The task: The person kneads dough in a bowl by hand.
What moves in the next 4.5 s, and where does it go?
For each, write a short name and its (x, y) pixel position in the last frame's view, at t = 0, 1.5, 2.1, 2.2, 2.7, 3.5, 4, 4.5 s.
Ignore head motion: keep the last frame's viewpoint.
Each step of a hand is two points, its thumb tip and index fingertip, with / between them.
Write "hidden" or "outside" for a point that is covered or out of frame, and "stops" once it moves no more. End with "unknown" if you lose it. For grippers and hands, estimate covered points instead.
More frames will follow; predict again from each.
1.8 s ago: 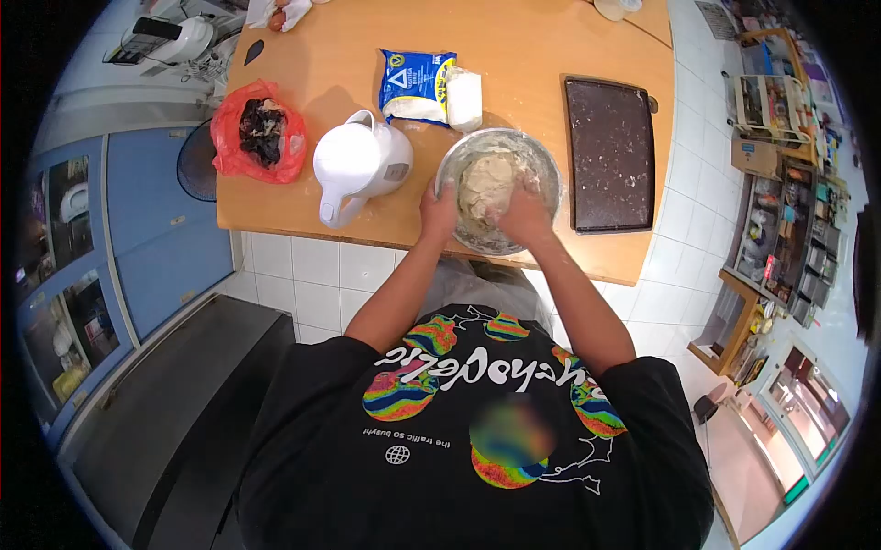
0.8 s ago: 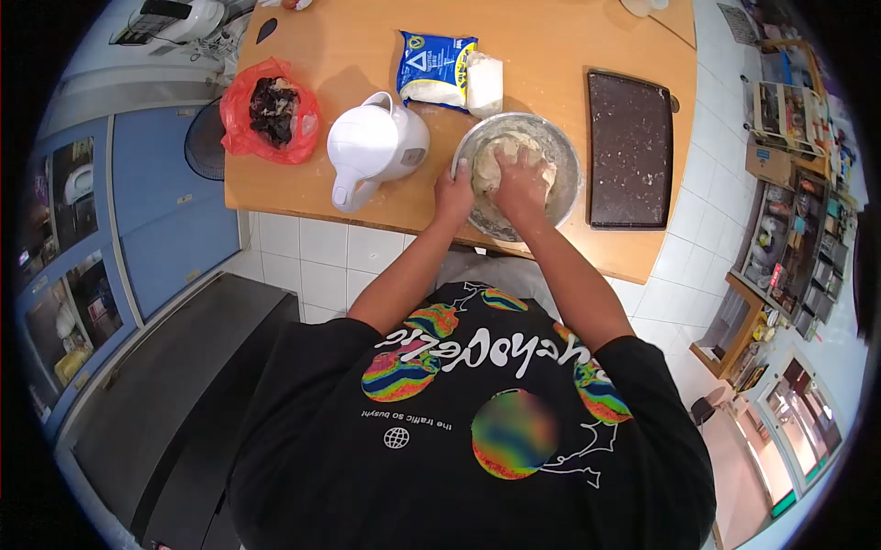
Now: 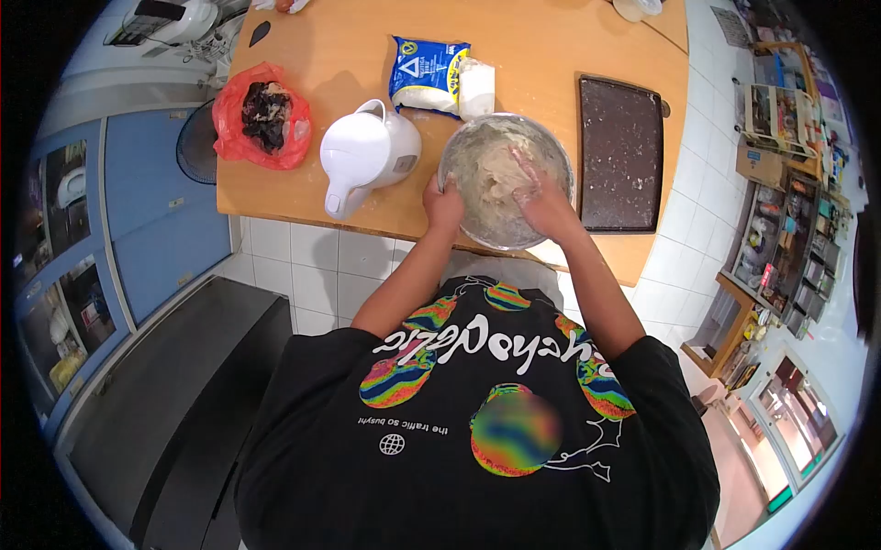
metal mixing bowl: (507, 181) (513, 179) (518, 178) (518, 177) (517, 179) (527, 183) (525, 180) (535, 194)
lump of dough: (505, 172) (514, 174) (542, 180) (531, 178) (521, 172) (527, 175) (523, 167) (532, 178)
left hand: (451, 175)/(452, 168) (458, 173)/(457, 169) (465, 180)/(465, 176) (464, 176)/(463, 172) (465, 175)/(463, 174) (475, 174)/(476, 172) (474, 183)/(469, 175) (482, 183)/(468, 163)
right hand: (518, 190)/(514, 148) (512, 197)/(500, 151) (544, 208)/(536, 165) (542, 199)/(545, 165) (520, 197)/(521, 164) (512, 200)/(512, 159) (508, 191)/(505, 156) (520, 211)/(512, 180)

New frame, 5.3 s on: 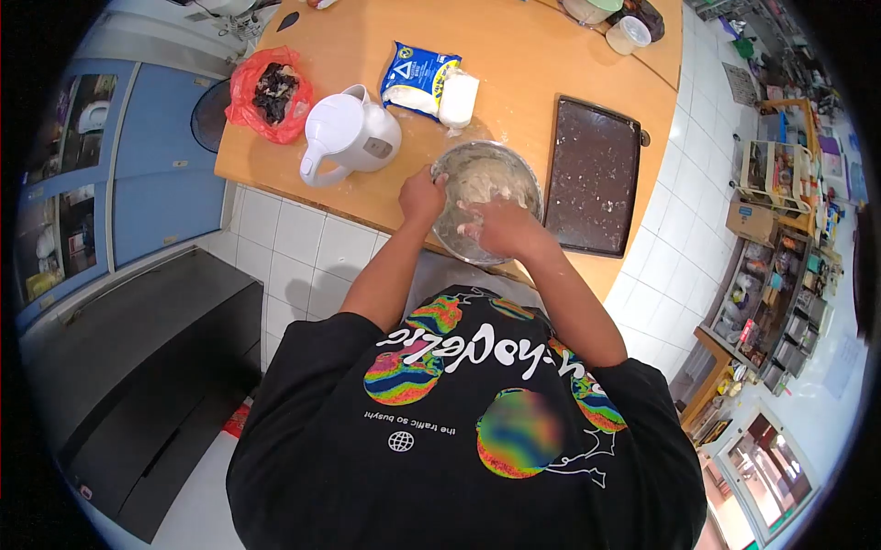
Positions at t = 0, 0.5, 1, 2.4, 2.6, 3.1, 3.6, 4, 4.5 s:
metal mixing bowl: (486, 201) (482, 201) (482, 197) (485, 186) stops
lump of dough: (487, 188) (485, 189) (474, 193) (484, 181) (480, 185) (480, 183) (484, 176) (474, 173) (482, 173)
right hand: (466, 228)/(466, 204) (462, 229)/(462, 195) (485, 196)/(483, 152) (486, 202)/(476, 178) (507, 163)/(495, 141) (487, 184)/(479, 174) (475, 193)/(476, 183) (491, 174)/(489, 152) (473, 187)/(469, 159)

